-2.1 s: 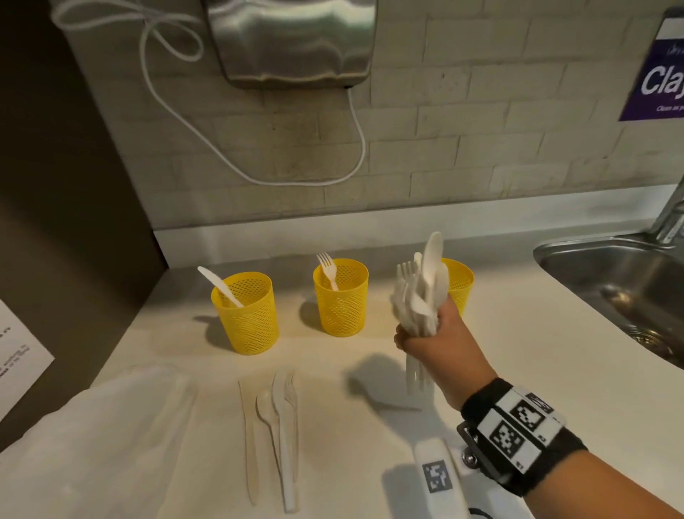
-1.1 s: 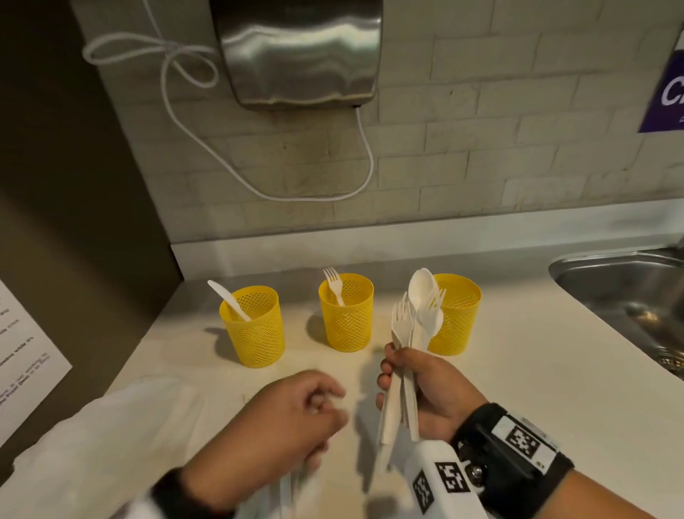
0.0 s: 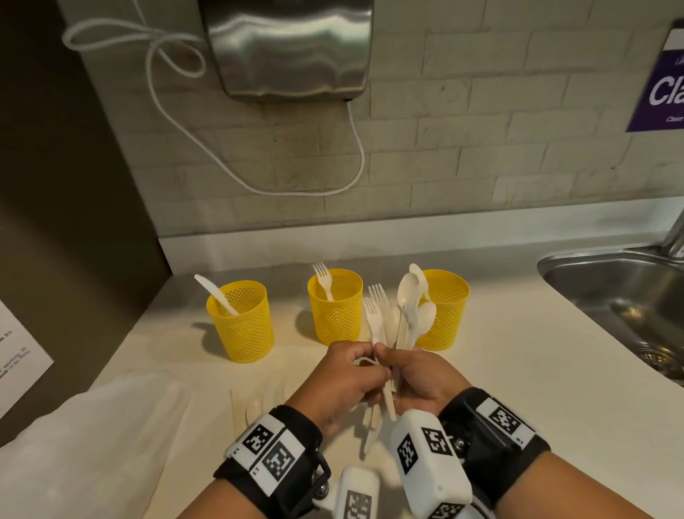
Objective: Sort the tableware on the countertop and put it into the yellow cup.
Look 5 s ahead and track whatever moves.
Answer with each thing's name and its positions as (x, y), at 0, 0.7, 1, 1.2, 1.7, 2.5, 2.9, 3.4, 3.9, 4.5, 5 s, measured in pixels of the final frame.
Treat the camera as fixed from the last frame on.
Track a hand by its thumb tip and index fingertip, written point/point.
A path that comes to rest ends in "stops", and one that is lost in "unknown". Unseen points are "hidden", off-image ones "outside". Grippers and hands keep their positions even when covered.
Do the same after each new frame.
bunch of white plastic cutlery: (404, 337) (420, 342) (420, 346) (412, 345) (427, 345) (505, 363) (447, 332) (375, 338) (370, 336) (395, 332) (399, 332)
white plastic fork: (379, 348) (307, 244) (353, 283) stops
white plastic spoon: hidden hidden hidden hidden (386, 344) (437, 263) (433, 275) stops
white plastic knife: hidden hidden hidden hidden hidden hidden (422, 317) (338, 331) (336, 329) (220, 267) (257, 282)
left hand: (387, 372)/(395, 365) (323, 258)/(316, 256) (337, 287)/(324, 283) (346, 298)/(338, 292) (393, 362)/(397, 354) (445, 281)/(440, 276) (429, 372)/(427, 362) (355, 369)/(368, 349) (359, 370)/(368, 360) (240, 289)/(234, 290) (378, 356)/(371, 354)
right hand: (370, 347)/(358, 345) (398, 338)/(392, 336) (396, 340)/(391, 339) (386, 339)/(384, 340) (391, 351)/(385, 339) (473, 352)/(475, 341) (410, 333)/(406, 329) (337, 342)/(322, 337) (342, 330)/(323, 339) (373, 322)/(367, 311) (370, 327)/(365, 317)

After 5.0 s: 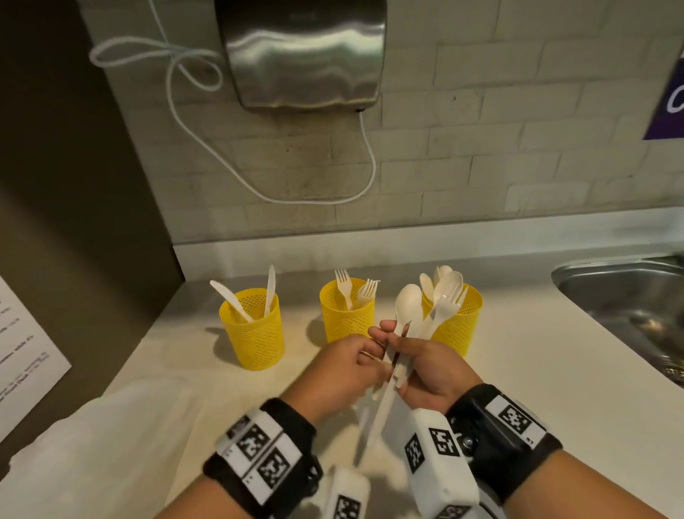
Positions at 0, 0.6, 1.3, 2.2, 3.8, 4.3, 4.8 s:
bunch of white plastic cutlery: (411, 342) (521, 362) (461, 320) hidden hidden hidden hidden
white plastic spoon: (404, 321) (434, 256) (467, 289) (467, 289) hidden hidden hidden
white plastic knife: hidden (478, 427) (402, 366) (260, 290) stops
white plastic spoon: hidden hidden (471, 304) (408, 309) (464, 290) stops
white plastic fork: hidden hidden hidden (389, 293) (359, 287) stops
left hand: (390, 367)/(383, 365) (446, 280)/(437, 274) (380, 405)/(392, 392) (404, 307)/(390, 279) unknown
right hand: (382, 337)/(377, 327) (484, 349)/(475, 333) (424, 325)/(427, 303) (401, 320)/(388, 321) unknown

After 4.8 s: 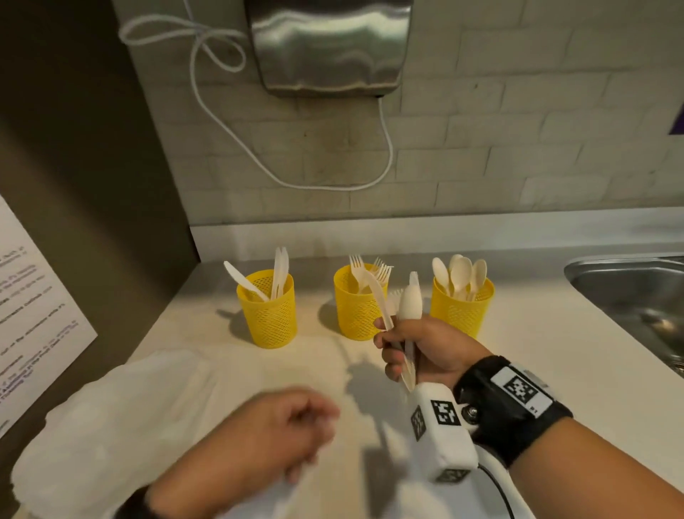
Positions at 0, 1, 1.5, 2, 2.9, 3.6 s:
small bunch of white plastic cutlery: hidden (417, 353) (410, 341) (530, 327) hidden hidden
white plastic spoon: hidden hidden (393, 320) (440, 231) (477, 278) (477, 278)
white plastic fork: hidden hidden (419, 325) (543, 323) (305, 246) (359, 253)
white plastic knife: hidden hidden (404, 332) (526, 327) (411, 260) (365, 274)

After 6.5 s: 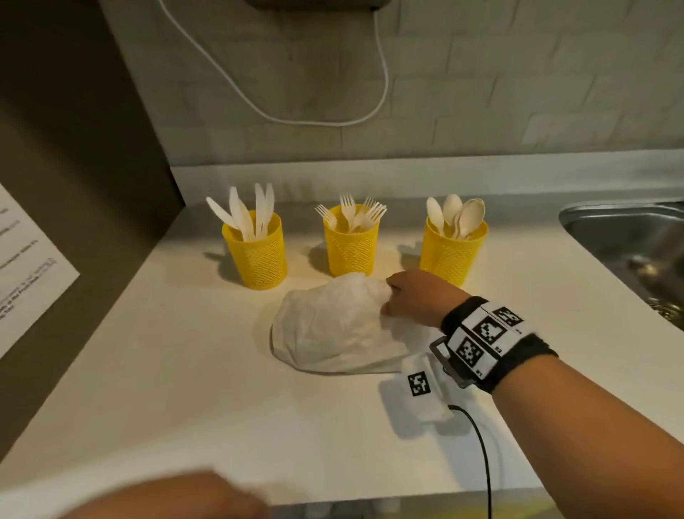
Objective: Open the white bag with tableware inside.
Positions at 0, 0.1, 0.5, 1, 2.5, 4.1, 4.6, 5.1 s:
white cloth bag: hidden hidden (369, 305) (362, 307) (379, 311) (372, 334) stops

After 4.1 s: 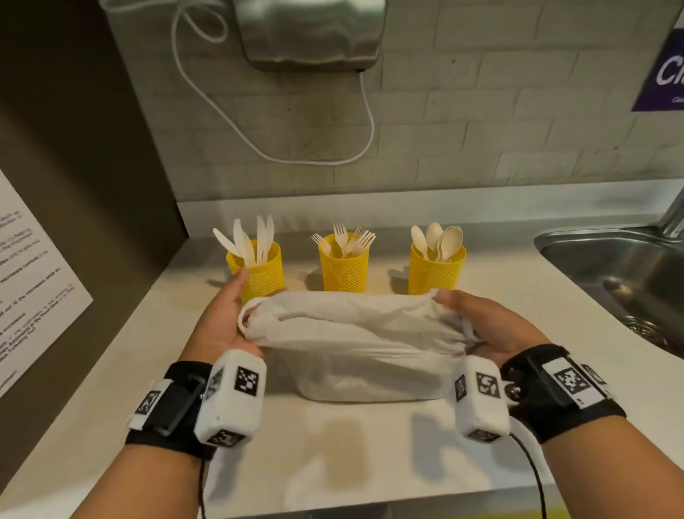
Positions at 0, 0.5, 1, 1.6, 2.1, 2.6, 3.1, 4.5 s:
white cloth bag: (363, 345) (368, 342) (366, 344) (362, 339) (363, 351) (365, 346) (366, 340) (359, 368)
left hand: (276, 275)/(295, 287) (271, 332)/(266, 324) (264, 302)/(280, 299) (258, 309)/(270, 295) (275, 324)/(285, 313) (257, 309)/(259, 297) (275, 338)/(297, 314) (278, 333)/(296, 332)
right hand: (428, 298)/(424, 299) (461, 306)/(449, 287) (450, 279)/(421, 285) (464, 293)/(450, 282) (463, 313)/(448, 311) (463, 315)/(445, 306) (458, 308)/(447, 316) (447, 343)/(425, 335)

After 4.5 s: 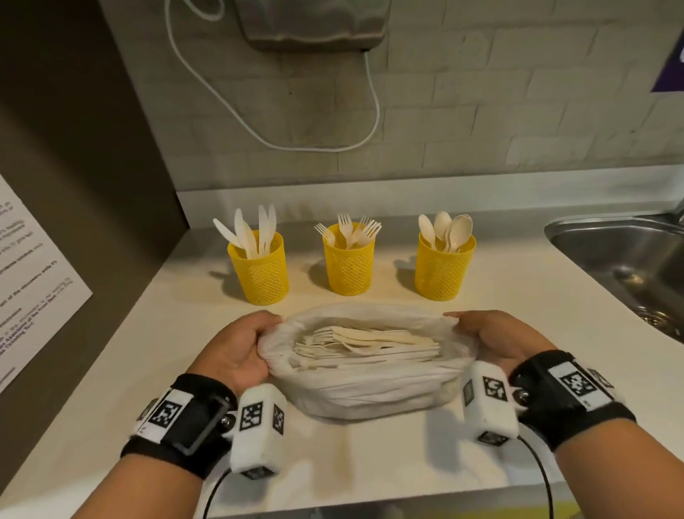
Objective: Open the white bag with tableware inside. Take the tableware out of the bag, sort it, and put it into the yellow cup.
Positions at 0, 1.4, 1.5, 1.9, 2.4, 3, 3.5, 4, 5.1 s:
white cloth bag: (366, 362) (344, 350) stops

